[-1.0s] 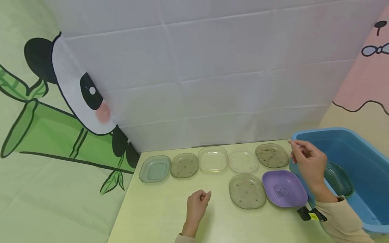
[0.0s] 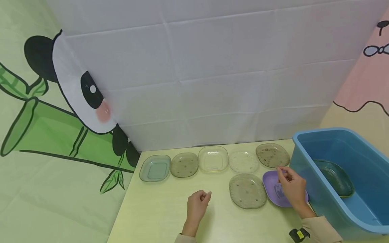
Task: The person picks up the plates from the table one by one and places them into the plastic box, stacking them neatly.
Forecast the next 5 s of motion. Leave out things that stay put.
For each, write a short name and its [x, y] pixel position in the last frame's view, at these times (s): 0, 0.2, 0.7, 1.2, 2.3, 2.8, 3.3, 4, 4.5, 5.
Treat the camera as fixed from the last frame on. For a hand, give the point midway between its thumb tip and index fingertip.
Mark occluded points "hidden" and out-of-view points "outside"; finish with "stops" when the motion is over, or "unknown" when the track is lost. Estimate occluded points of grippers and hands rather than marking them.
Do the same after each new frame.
left hand: [205, 196] [206, 196] [210, 194] [215, 195] [223, 194] [226, 198] stops
right hand: [271, 168] [274, 169] [280, 170] [285, 170] [284, 176] [285, 176] [285, 179] stops

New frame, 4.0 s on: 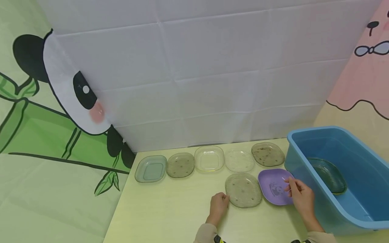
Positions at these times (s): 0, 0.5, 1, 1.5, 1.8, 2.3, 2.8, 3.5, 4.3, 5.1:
large smoky transparent patterned plate: [244, 190] [243, 191] [241, 191] [235, 184] [232, 178] [227, 170] [227, 172] [226, 173] [223, 170] [225, 174]
left hand: [223, 198] [222, 199] [220, 199] [214, 193] [210, 188] [204, 182] [204, 183] [203, 183] [200, 181] [202, 184]
right hand: [281, 180] [281, 180] [281, 180] [280, 180] [278, 180] [277, 181] [275, 181] [271, 180] [266, 174] [241, 178]

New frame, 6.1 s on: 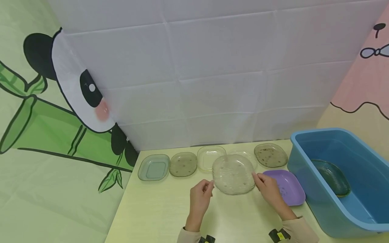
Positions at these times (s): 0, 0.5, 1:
large smoky transparent patterned plate: [234, 174] [245, 167] [255, 159]
right hand: [250, 179] [261, 173] [272, 166]

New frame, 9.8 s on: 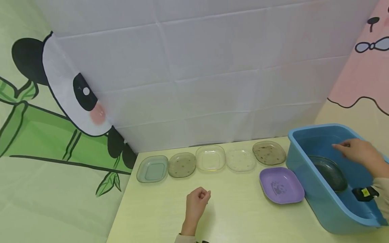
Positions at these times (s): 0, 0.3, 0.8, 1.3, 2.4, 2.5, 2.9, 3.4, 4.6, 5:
left hand: [204, 195] [205, 194] [209, 195] [217, 192] [249, 182] [250, 184] [256, 190] [259, 193] stops

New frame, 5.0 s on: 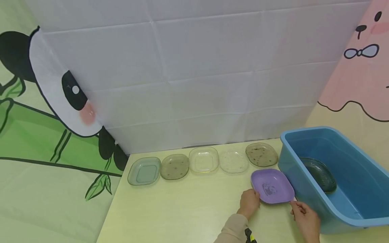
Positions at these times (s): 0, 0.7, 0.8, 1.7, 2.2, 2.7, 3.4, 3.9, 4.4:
purple square plate: [272, 186] [270, 186] [268, 185] [223, 184] [218, 188] [221, 187] [223, 189] [224, 191] [235, 182]
left hand: [252, 194] [246, 195] [244, 195] [201, 199] [195, 202] [197, 202] stops
right hand: [285, 200] [285, 201] [285, 200] [279, 198] [263, 188] [240, 190] [238, 194] [239, 195] [249, 189]

